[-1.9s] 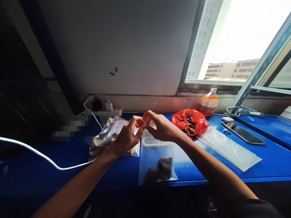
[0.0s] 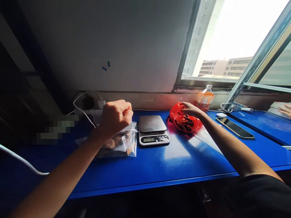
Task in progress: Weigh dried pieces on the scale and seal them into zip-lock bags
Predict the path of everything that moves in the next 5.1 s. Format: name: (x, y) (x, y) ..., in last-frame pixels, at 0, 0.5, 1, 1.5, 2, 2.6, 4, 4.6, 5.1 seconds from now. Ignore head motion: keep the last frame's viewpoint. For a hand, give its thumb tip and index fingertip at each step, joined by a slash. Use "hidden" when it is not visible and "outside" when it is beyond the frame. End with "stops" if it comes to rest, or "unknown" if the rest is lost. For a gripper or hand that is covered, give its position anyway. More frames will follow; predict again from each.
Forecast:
bunch of dried brown peel pieces: hidden hidden hidden hidden hidden hidden (186, 112) (174, 116) (155, 121)
left hand: (128, 111)/(127, 118) (135, 123)/(136, 118) (134, 125)/(135, 124) (134, 125)/(135, 125) (135, 126)/(136, 125) (134, 127)/(136, 125) (135, 128)/(135, 126) stops

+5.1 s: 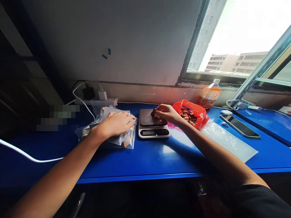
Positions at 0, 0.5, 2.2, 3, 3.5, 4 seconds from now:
dark flat dried peel piece: hidden hidden hidden (190, 111) (187, 104) (192, 105)
left hand: (134, 121)/(136, 119) (135, 121)/(136, 119) (141, 127)/(144, 128) (138, 128)/(142, 126) (139, 130)/(141, 129) (137, 130)/(141, 129)
right hand: (155, 113)/(156, 113) (155, 116)/(155, 117) (191, 114)/(185, 114) (189, 110)/(189, 109) (189, 103)/(190, 100) (192, 103)/(192, 102)

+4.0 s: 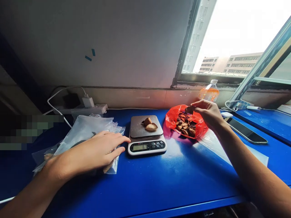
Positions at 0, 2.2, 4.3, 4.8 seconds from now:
left hand: (125, 147)/(132, 144) (127, 143)/(131, 139) stops
right hand: (190, 108)/(190, 106) (178, 122)/(177, 120) unknown

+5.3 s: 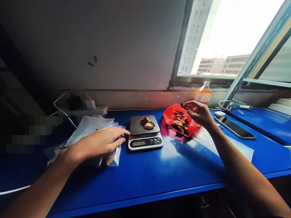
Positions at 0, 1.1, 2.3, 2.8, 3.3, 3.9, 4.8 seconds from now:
curled dried peel piece: (185, 107) (140, 126) stops
left hand: (126, 137)/(131, 135) (125, 139)/(131, 136) (130, 127)/(133, 125) (138, 127)/(138, 126) (130, 124)/(131, 122) (129, 125)/(130, 123) (128, 128)/(129, 127)
right hand: (189, 111)/(183, 107) (180, 105)/(176, 106) (183, 118)/(180, 119) (189, 118)/(179, 116) (181, 115)/(181, 117) (185, 111)/(183, 110) (177, 114)/(179, 115)

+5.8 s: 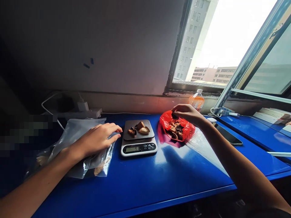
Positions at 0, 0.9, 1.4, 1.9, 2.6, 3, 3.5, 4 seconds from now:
dark brown dried peel piece: (175, 114) (148, 127) stops
left hand: (121, 134)/(122, 133) (120, 136)/(122, 135) (122, 136)/(123, 134) (121, 136)/(123, 135) (121, 137)/(123, 135) (120, 138)/(123, 136) (119, 141)/(124, 141) (117, 143)/(124, 139)
right hand: (174, 115)/(171, 114) (150, 120)/(148, 119) (201, 138)/(197, 138) (199, 138)/(198, 138) (200, 140)/(197, 140) (199, 139)/(196, 140) (200, 140)/(199, 140) (201, 138)/(200, 140)

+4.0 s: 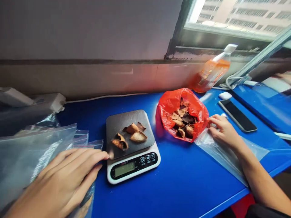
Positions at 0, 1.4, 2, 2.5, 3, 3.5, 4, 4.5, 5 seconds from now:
empty clear zip-lock bag: (215, 145) hidden (213, 187) (227, 167) hidden outside outside outside outside
right hand: (211, 129)/(209, 131) (162, 166)/(152, 173) (225, 148)/(219, 147) (263, 171)/(244, 149) outside outside/(131, 196) outside/(138, 206) (127, 210)/(145, 187) (137, 203)/(134, 209)

